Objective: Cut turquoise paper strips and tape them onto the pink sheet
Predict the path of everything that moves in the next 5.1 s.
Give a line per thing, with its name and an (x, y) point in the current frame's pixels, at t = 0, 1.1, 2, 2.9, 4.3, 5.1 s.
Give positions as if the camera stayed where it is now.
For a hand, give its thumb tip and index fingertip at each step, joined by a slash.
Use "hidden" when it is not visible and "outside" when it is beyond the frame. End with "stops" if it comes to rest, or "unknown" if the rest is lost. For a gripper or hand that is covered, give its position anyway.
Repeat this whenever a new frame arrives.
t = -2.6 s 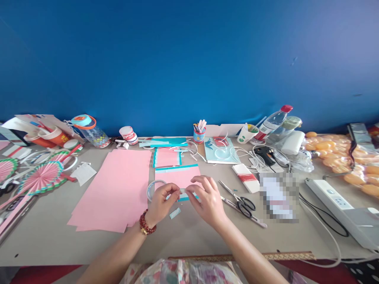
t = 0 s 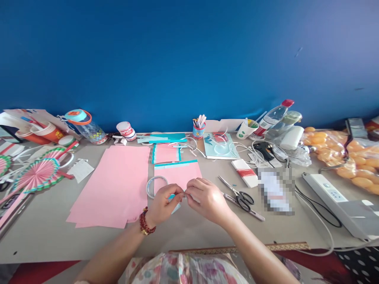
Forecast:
right hand: (190, 193)/(187, 196) (190, 195)/(187, 199) (225, 180)/(225, 186) (196, 192)/(195, 185) (190, 196)/(187, 196) (191, 197)/(188, 199)

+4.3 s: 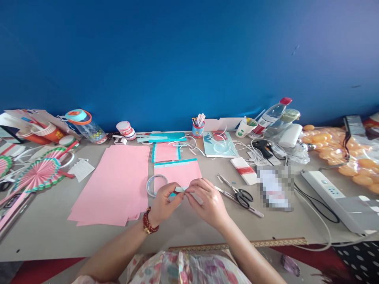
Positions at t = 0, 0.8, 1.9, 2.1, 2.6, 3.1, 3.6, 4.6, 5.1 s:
short turquoise paper strip: (180, 190) (181, 191) (181, 190) (183, 190) (184, 191) (185, 192) (197, 189) (198, 186) (199, 186)
left hand: (183, 193)/(183, 199) (184, 194)/(183, 200) (183, 192)/(185, 197) (184, 193)/(186, 197) (186, 195)/(185, 198) (186, 195)/(186, 198) (188, 199)/(191, 197) (190, 194)/(196, 190) (190, 194)/(197, 189)
right hand: (190, 193)/(186, 193) (190, 194)/(187, 196) (240, 182)/(236, 179) (232, 187)/(225, 186) (206, 196)/(201, 193) (196, 197)/(193, 199) (212, 187)/(215, 190) (207, 187)/(207, 189) (207, 186)/(208, 188)

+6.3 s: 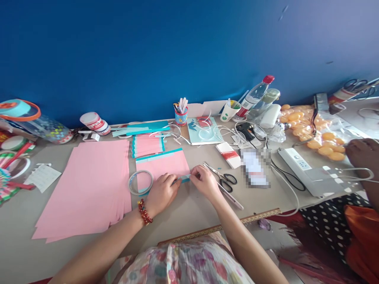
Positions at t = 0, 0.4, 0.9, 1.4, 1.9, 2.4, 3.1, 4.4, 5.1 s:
right hand: (193, 176)/(194, 178) (194, 176)/(194, 178) (195, 175)/(195, 178) (195, 175)/(194, 178) (195, 175)/(194, 178) (200, 176)/(196, 176) (198, 179)/(192, 175) (198, 185)/(186, 176) (201, 182)/(192, 174)

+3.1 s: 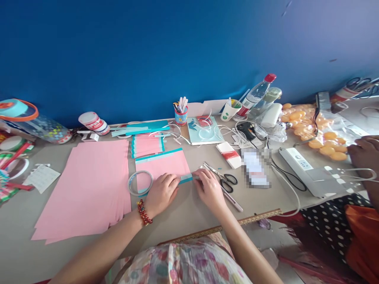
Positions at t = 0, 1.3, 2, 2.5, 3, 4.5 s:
short turquoise paper strip: hidden hidden hidden (160, 201) (163, 200) (179, 201)
left hand: (177, 187)/(182, 181) (179, 191)/(185, 180) (176, 190)/(182, 182) (158, 203)/(159, 202) (160, 203)/(162, 205) (175, 202)/(176, 208)
right hand: (198, 179)/(192, 176) (198, 186)/(186, 176) (201, 182)/(192, 174) (172, 201)/(166, 198) (173, 203)/(169, 204) (185, 201)/(181, 204)

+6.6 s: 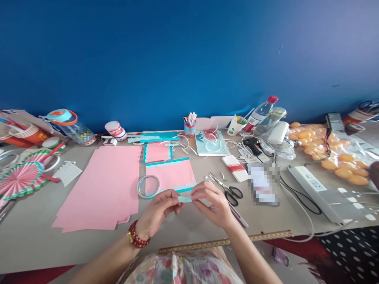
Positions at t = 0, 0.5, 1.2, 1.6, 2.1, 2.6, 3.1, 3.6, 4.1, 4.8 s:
short turquoise paper strip: (185, 200) (183, 164) (182, 159) stops
left hand: (180, 199)/(177, 204) (175, 175)/(179, 173) (176, 167)/(181, 164) stops
right hand: (195, 200)/(193, 201) (198, 163)/(200, 164) (188, 159)/(190, 162) stops

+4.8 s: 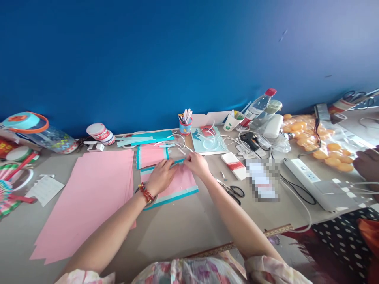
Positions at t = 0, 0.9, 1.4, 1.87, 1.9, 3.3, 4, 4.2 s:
right hand: (187, 161)/(187, 163) (188, 162)/(187, 164) (187, 162)/(188, 162) (192, 169)/(183, 165) (192, 169)/(183, 165) (190, 163)/(186, 162) stops

